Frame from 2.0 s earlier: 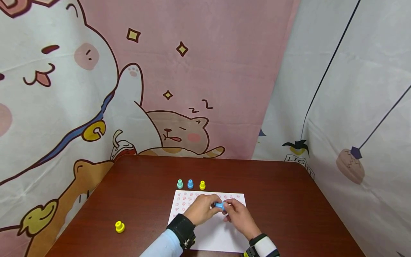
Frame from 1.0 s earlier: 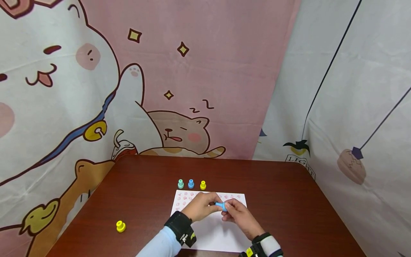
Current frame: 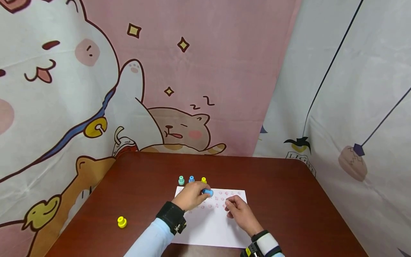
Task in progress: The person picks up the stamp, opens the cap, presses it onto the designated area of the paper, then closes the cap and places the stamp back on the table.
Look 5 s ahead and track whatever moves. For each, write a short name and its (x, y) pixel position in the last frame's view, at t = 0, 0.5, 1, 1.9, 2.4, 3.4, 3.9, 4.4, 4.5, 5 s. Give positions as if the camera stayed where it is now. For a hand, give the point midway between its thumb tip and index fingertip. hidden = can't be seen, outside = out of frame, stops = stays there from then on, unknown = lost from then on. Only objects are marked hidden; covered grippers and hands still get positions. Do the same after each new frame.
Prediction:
blue stamp: (208, 192) (203, 195) (199, 202) (199, 208) (200, 209) hidden hidden hidden hidden hidden
left hand: (213, 195) (207, 197) (202, 205) (200, 211) stops

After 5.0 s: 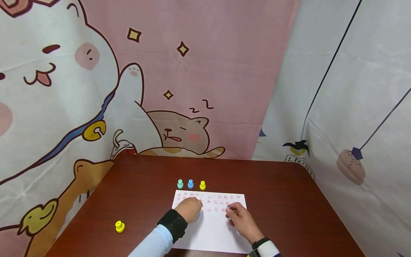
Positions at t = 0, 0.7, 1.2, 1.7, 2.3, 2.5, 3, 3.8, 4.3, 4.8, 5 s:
blue stamp: hidden (198, 212) (202, 201) (213, 201) (218, 204) (218, 204) (219, 204) (207, 195) (192, 189) (176, 181) (172, 181)
left hand: (200, 213) (200, 212) (207, 204) (217, 204) (223, 206) (223, 206) (224, 207) (211, 198) (196, 190) (179, 182) (174, 182)
right hand: (229, 211) (230, 211) (229, 210) (226, 208) (224, 205) (224, 205) (224, 205) (227, 210) (231, 218) (233, 220) (233, 221)

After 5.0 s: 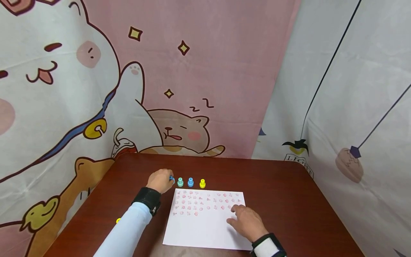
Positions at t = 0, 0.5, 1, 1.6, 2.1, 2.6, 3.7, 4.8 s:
left hand: (174, 180) (171, 182) (171, 183) (170, 182) (166, 183) (168, 190) (142, 207) unknown

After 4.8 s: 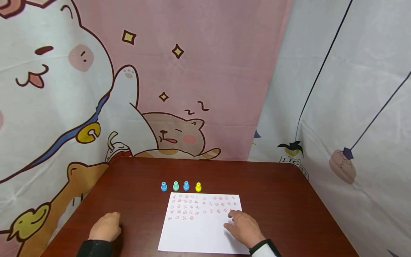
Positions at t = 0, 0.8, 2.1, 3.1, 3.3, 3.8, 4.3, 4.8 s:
yellow stamp: hidden (141, 211) (185, 202) (207, 205) (210, 207) (215, 208) (216, 208) (213, 206)
right hand: (230, 224) (229, 225) (226, 226) (222, 219) (221, 214) (220, 208) stops

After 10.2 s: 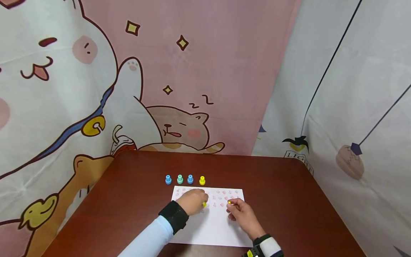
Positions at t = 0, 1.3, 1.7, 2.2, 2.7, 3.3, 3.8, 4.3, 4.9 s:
yellow stamp: (204, 204) (218, 199) (220, 202) (220, 200) (217, 186) (216, 179) (216, 179) (217, 181) hidden
left hand: (206, 208) (222, 200) (225, 204) (225, 202) (221, 189) (219, 180) stops
right hand: (230, 206) (224, 203) (224, 205) (224, 203) (231, 205) (234, 215) (233, 218) stops

